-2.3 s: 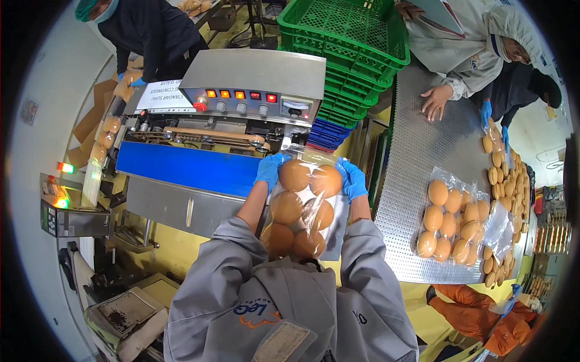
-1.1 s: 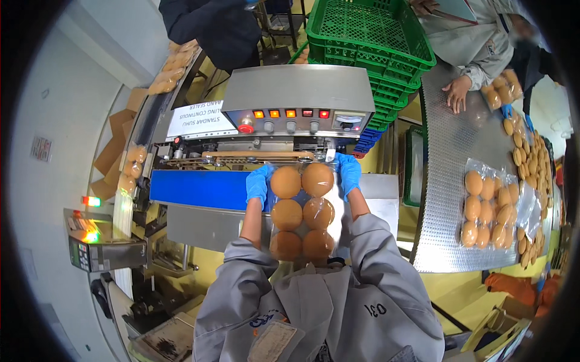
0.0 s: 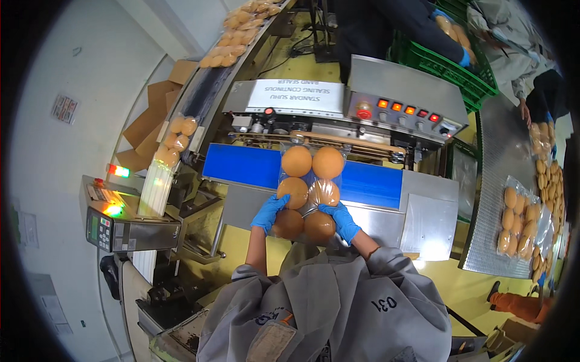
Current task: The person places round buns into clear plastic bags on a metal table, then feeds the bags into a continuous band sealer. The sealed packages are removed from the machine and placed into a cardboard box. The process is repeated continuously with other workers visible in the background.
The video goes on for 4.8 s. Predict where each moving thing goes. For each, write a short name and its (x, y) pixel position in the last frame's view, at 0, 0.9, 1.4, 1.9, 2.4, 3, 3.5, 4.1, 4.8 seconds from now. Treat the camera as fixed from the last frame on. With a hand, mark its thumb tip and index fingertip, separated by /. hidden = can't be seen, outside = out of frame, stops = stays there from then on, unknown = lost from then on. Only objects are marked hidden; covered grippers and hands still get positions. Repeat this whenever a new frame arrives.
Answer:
clear bag of six buns: (308, 192) (267, 187) (240, 203) (159, 292) (179, 144) stops
clear bag of six buns: (510, 221) (510, 221) (510, 221) (510, 221) (510, 221) (510, 221) (513, 216) (467, 232) (423, 224)
left hand: (287, 196)/(289, 195) (243, 194)/(248, 192) (224, 220)/(228, 215) (152, 288)/(156, 283) (193, 228)/(200, 224) (397, 158)/(399, 151) (438, 207)/(441, 201) (465, 184)/(467, 185) (411, 173)/(412, 177)
right hand: (321, 206)/(321, 199) (274, 200)/(276, 193) (243, 214)/(246, 207) (231, 224)/(232, 222) (248, 218)/(250, 211) (379, 216)/(375, 209) (500, 212)/(513, 208) (482, 192)/(486, 190) (446, 185)/(446, 182)

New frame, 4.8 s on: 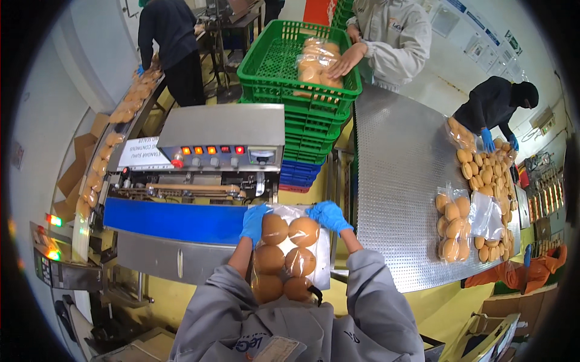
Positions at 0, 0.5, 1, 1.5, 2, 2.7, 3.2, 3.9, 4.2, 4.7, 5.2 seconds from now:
clear bag of six buns: (285, 256) (292, 255) (285, 253) (290, 248) (290, 249) (250, 242) (216, 239) (172, 235) (158, 232) (133, 228) (118, 233)
left hand: (267, 206)/(271, 209) (265, 206)/(270, 208) (262, 204)/(267, 204) (264, 205)/(266, 203) (260, 206)/(262, 208) (217, 201)/(221, 203) (198, 233)/(196, 227) (161, 237)/(166, 235) (149, 236)/(155, 234) (126, 232)/(134, 232) (114, 239)/(122, 240)
right hand: (311, 212)/(314, 208) (313, 206)/(314, 205) (318, 197)/(312, 197) (320, 197)/(317, 196) (323, 201)/(320, 203) (281, 193)/(279, 195) (242, 236)/(254, 230) (191, 245)/(196, 238) (177, 244)/(183, 237) (159, 240)/(166, 234) (142, 244)/(148, 239)

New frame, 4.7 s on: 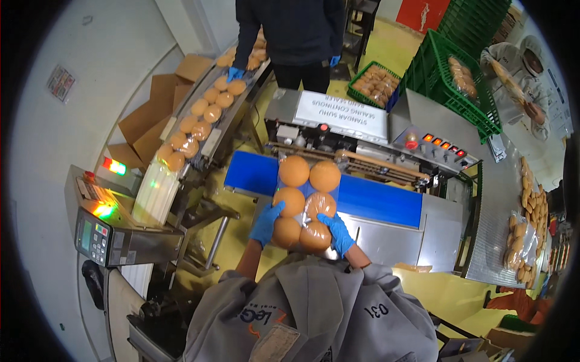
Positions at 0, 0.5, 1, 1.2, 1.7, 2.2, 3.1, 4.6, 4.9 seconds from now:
clear bag of six buns: (305, 202) (272, 206) (190, 281) (149, 314) (133, 278) hidden hidden hidden hidden
clear bag of six buns: (517, 243) (517, 243) (517, 243) (517, 243) (517, 243) (517, 243) (514, 242) (462, 238) (420, 243)
left hand: (283, 205)/(286, 206) (252, 212)/(256, 212) (185, 291)/(187, 287) (147, 308)/(147, 305) (217, 266)/(218, 263) (406, 228)/(408, 232) (452, 234)/(451, 233) (470, 198)/(468, 197) (420, 193)/(421, 197)
right hand: (320, 217)/(321, 210) (290, 220)/(292, 213) (233, 253)/(231, 251) (244, 253)/(243, 253) (292, 223)/(287, 221) (449, 230)/(446, 227) (507, 252)/(514, 246) (483, 209)/(481, 211) (452, 207)/(448, 206)

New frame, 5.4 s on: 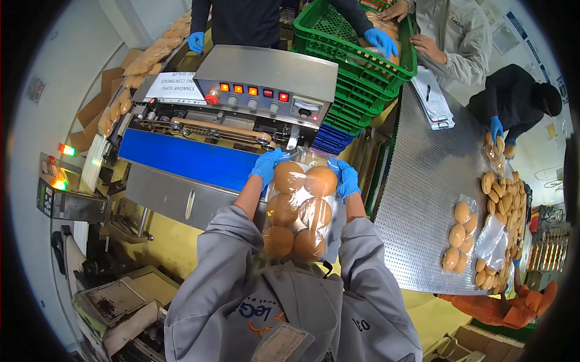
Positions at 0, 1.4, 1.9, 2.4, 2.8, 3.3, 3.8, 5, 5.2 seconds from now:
clear bag of six buns: (300, 210) (250, 192) (216, 181) (192, 175) (174, 169) (157, 165) (146, 178) (79, 245) (81, 225)
left hand: (283, 153)/(288, 156) (220, 152)/(221, 150) (191, 186)/(195, 179) (167, 176)/(176, 175) (152, 172)/(160, 173) (137, 169)/(144, 167) (128, 192)/(133, 190) (89, 239)/(90, 237) (118, 244)/(120, 243)
right hand: (340, 162)/(336, 160) (297, 156)/(296, 163) (232, 194)/(238, 190) (202, 188)/(207, 184) (182, 181)/(186, 179) (162, 176)/(168, 174) (150, 188)/(155, 187) (104, 198)/(108, 199) (108, 184)/(109, 184)

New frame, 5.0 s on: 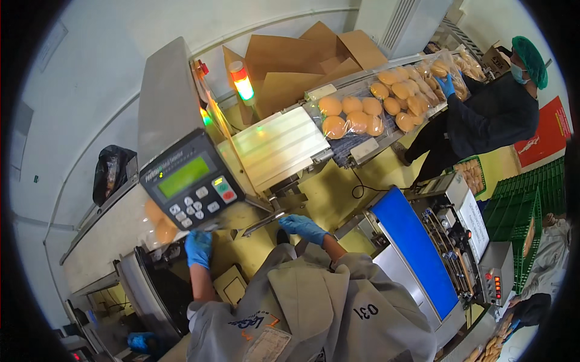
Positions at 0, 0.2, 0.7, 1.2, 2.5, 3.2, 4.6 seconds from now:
clear bag of six buns: (161, 222) (187, 204) (263, 156) (332, 110) (349, 108) hidden hidden
clear bag of six buns: outside outside outside outside outside outside (447, 359)
left hand: (193, 232)/(196, 230) (238, 259)/(239, 258) (268, 271)/(268, 271) (261, 257)/(261, 258) (282, 248)/(280, 244) (412, 345)/(412, 346) (464, 344)/(465, 338)
right hand: (284, 224)/(282, 223) (294, 204)/(290, 200) (276, 149)/(275, 132) (353, 102)/(352, 96) (340, 305)/(339, 304) (417, 357)/(414, 354) outside/(458, 360)

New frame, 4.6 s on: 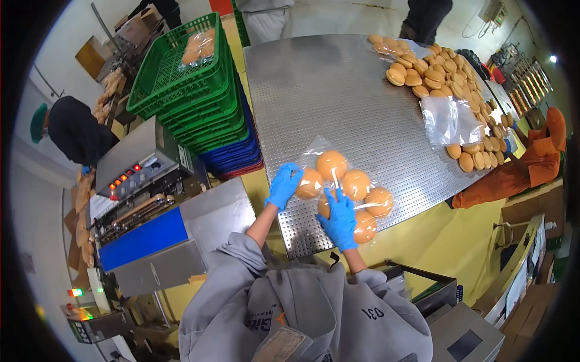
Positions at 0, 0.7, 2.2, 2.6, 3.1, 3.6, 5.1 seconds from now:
clear bag of six buns: (344, 194) (330, 202) (224, 232) (225, 231) (222, 235) (226, 230) (184, 240)
left hand: (299, 172)/(293, 166) (254, 193)/(259, 196) (182, 198)/(186, 197) (188, 199)/(193, 200) (185, 207)/(191, 204) (187, 200)/(190, 198) (153, 226)/(154, 223)
right hand: (323, 215)/(331, 188) (312, 222)/(321, 196) (232, 176)/(234, 177) (231, 181)/(232, 182) (223, 182)/(223, 182) (225, 173)/(222, 174) (196, 194)/(199, 199)

